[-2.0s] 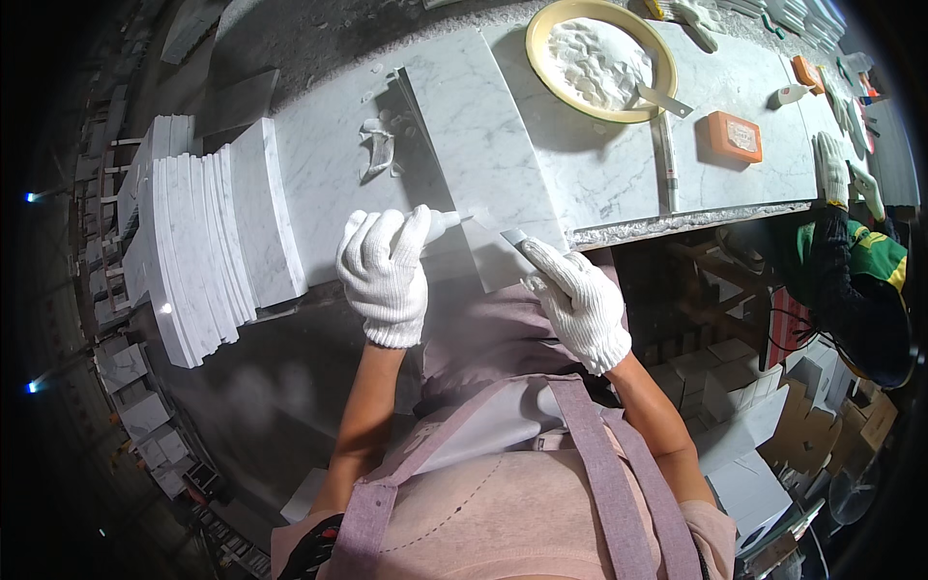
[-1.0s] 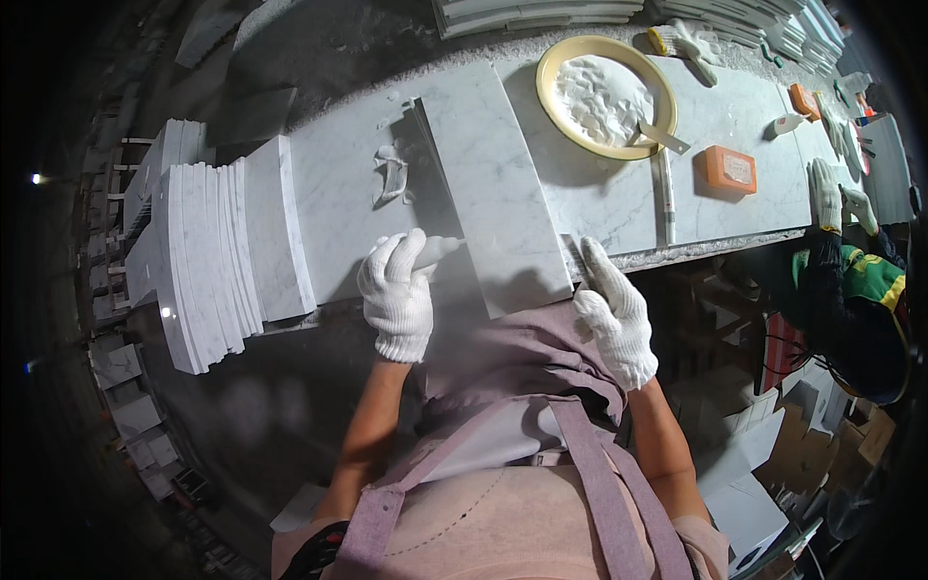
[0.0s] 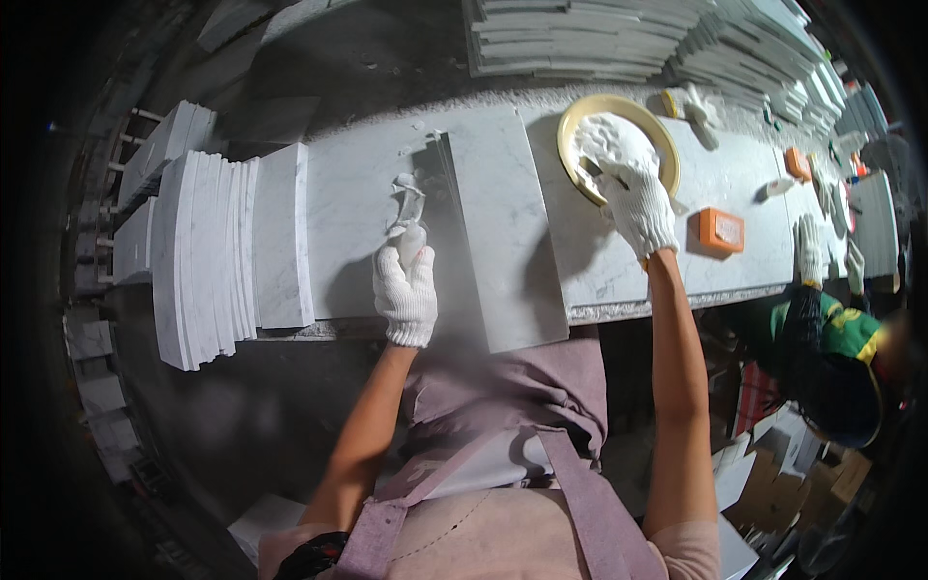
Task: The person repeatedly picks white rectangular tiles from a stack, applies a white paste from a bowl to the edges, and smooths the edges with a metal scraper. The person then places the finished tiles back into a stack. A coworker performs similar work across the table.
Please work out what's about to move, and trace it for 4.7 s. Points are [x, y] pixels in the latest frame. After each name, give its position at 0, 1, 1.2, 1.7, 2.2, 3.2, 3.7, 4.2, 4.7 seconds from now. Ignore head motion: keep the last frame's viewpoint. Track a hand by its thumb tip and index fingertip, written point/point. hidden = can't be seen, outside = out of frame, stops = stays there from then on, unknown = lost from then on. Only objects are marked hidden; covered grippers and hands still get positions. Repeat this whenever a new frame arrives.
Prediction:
small white squeeze bottle with nozzle: [410, 244] [420, 245] [420, 246] [417, 242] [413, 223] [415, 233] stops
flat metal scraper blade: [597, 171] [503, 164] [496, 166] [567, 167] [518, 174] [491, 173] [489, 168] [484, 158] [483, 154]
left hand: [423, 252]/[398, 242] [433, 255]/[408, 238] [434, 254]/[408, 239] [437, 250]/[411, 235] [429, 228]/[403, 221] [433, 239]/[407, 220] stops
right hand: [609, 179]/[600, 177] [520, 180]/[516, 160] [519, 180]/[515, 155] [558, 194]/[540, 189] [534, 201]/[521, 165] [506, 199]/[500, 176] [503, 193]/[496, 168] [500, 183]/[490, 161] [500, 176]/[489, 156]

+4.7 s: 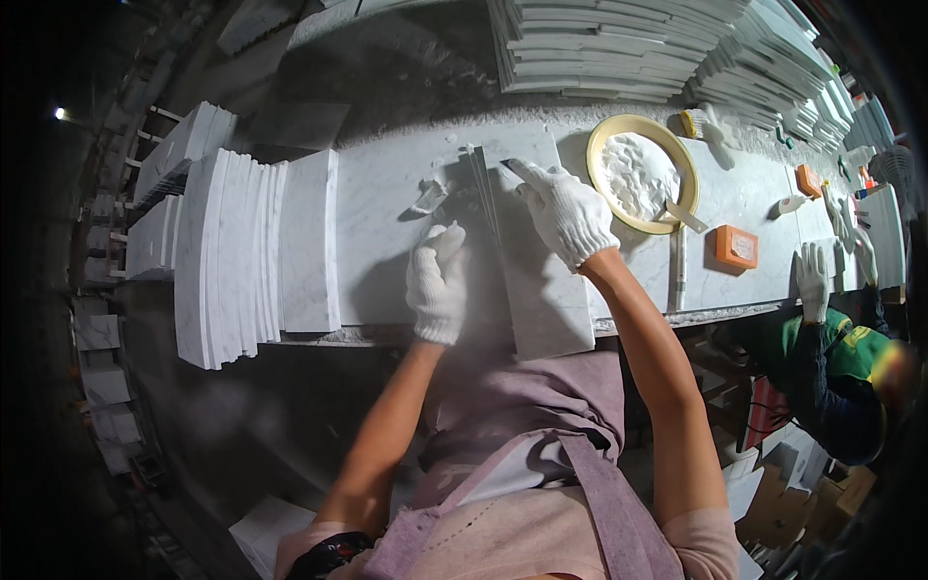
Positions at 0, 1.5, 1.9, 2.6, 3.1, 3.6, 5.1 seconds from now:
small white squeeze bottle with nozzle: [448, 242] [414, 230] [413, 221] [422, 225] stops
flat metal scraper blade: [516, 170] [536, 205] [533, 203] [536, 206] hidden hidden [542, 216]
left hand: [461, 250]/[443, 236] [431, 238]/[395, 229] [429, 232]/[397, 220] [439, 232]/[404, 216] [441, 248]/[417, 234] [445, 231]/[416, 214] [444, 229]/[415, 215]
right hand: [532, 192]/[521, 171] [537, 244]/[541, 204] [531, 244]/[540, 201] [532, 239]/[539, 198] [289, 298]/[249, 204] [559, 334]/[558, 262] [550, 245]/[549, 230]

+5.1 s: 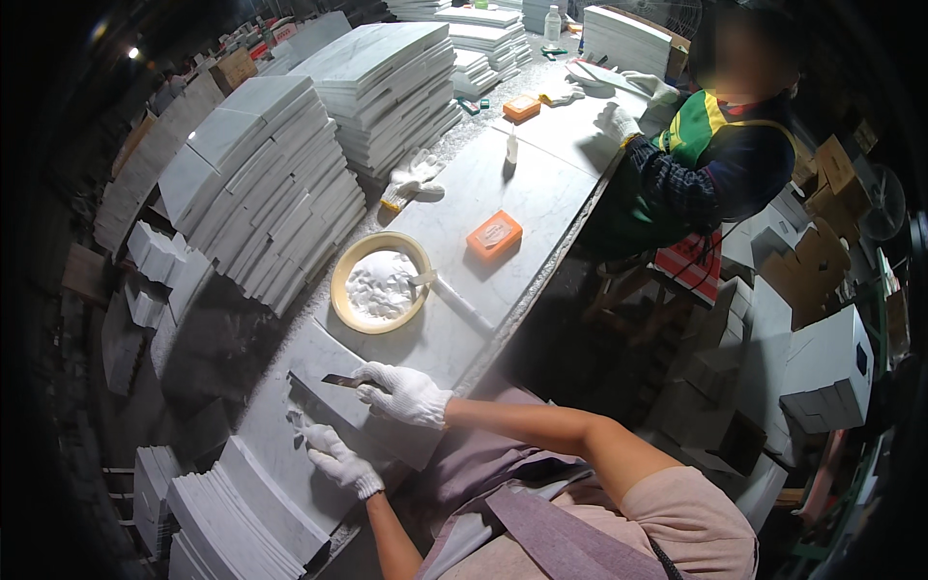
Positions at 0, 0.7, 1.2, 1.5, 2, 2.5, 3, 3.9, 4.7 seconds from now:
small white squeeze bottle with nozzle: [318, 436] [283, 415] [284, 401] [284, 398] [284, 394] [285, 393] [286, 393] [279, 403] [250, 374]
flat metal scraper blade: [342, 381] [358, 379] [359, 380] [358, 380] [359, 380] [358, 380] [359, 379] [352, 388] [363, 398]
left hand: [324, 431]/[307, 436] [309, 421]/[285, 412] [306, 411]/[286, 393] [305, 408]/[287, 390] [302, 402]/[289, 388] [301, 402]/[289, 386] [300, 402]/[290, 386] [291, 410]/[274, 405] [276, 370]/[263, 368]
right hand: [362, 392]/[358, 382] [376, 392]/[372, 378] [379, 389]/[372, 378] [379, 389]/[372, 378] [379, 389]/[373, 378] [378, 390]/[372, 378] [379, 389]/[372, 378] [373, 397]/[368, 387] [392, 408]/[373, 393]

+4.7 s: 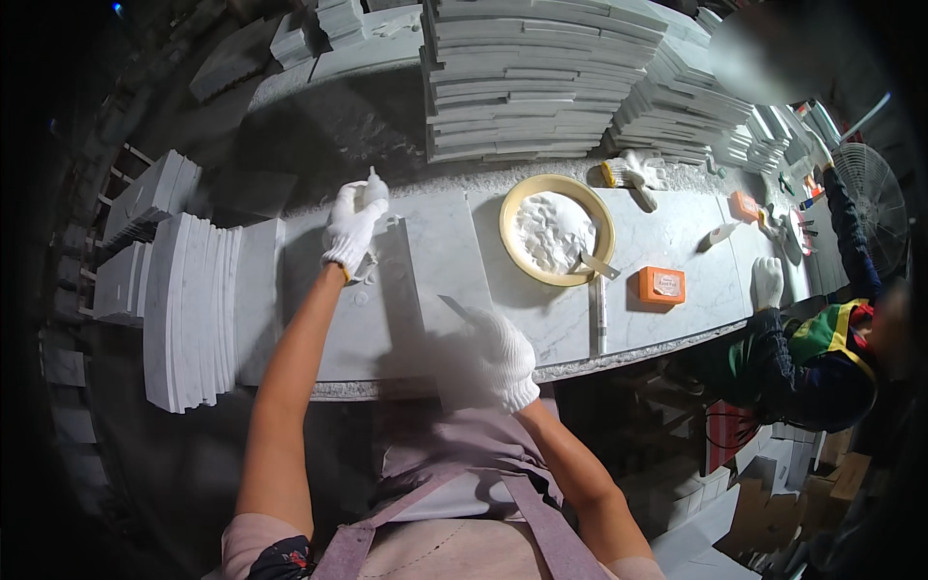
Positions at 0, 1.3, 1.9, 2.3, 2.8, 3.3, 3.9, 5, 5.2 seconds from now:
small white squeeze bottle with nozzle: [374, 193] [401, 193] [406, 199] stops
flat metal scraper blade: [455, 307] [460, 305] [458, 303] [466, 301] [577, 380] [569, 371] [586, 367] [564, 347] [553, 340]
left hand: [384, 203]/[372, 189] [405, 210]/[394, 184] [390, 213]/[389, 186] [389, 230]/[377, 205] [450, 378]/[422, 334] [459, 350]/[439, 298] [441, 358]/[432, 306] [441, 365]/[448, 312] [433, 347]/[443, 306]
right hand: [472, 338]/[471, 313] [480, 330]/[475, 309] [475, 329]/[473, 308] [481, 323]/[483, 308] [572, 395]/[571, 386] [564, 388]/[561, 381] [579, 383]/[576, 372] [557, 382]/[569, 352] [551, 373]/[565, 343]

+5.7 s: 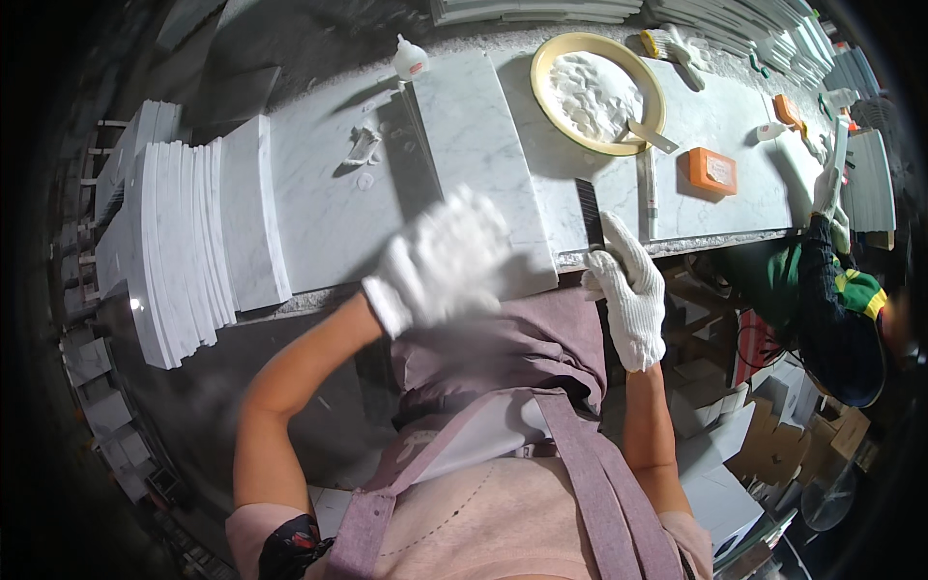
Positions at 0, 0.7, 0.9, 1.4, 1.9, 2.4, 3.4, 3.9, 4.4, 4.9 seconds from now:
flat metal scraper blade: [590, 213] [472, 208] [468, 205] [462, 207] [465, 219] [460, 220] [466, 216] [521, 223] [574, 232] [524, 189]
left hand: [499, 297]/[502, 235] [483, 314]/[482, 287] [482, 308]/[484, 283] [482, 308]/[489, 284] [479, 307]/[490, 286] [483, 306]/[490, 286] [472, 306]/[484, 288] [524, 349]/[524, 313] [490, 315]/[474, 261] [501, 265]/[473, 220]
right hand: [594, 256]/[603, 217] [507, 236]/[495, 206] [502, 236]/[488, 207] [502, 234]/[482, 207] [505, 249]/[485, 222] [499, 248]/[483, 221] [516, 241]/[489, 214] [603, 307]/[590, 274] [584, 260]/[569, 251] [545, 220]/[549, 203]

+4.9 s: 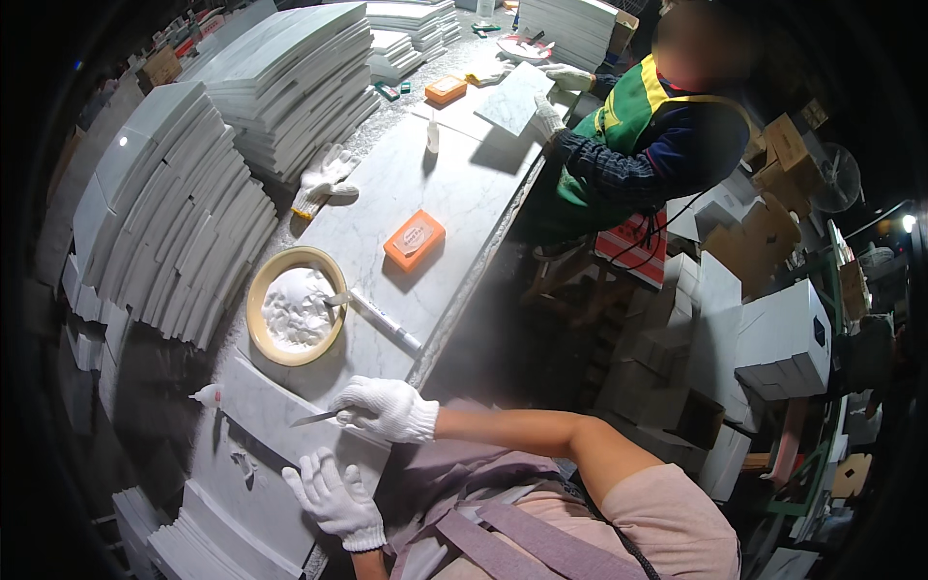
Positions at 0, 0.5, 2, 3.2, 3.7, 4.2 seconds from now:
flat metal scraper blade: [318, 418] [323, 430] [310, 430] [323, 433] [322, 438] [326, 446]
left hand: [354, 468]/[322, 454] [366, 479]/[333, 468] [333, 515]/[309, 510] [306, 491]/[293, 483] stops

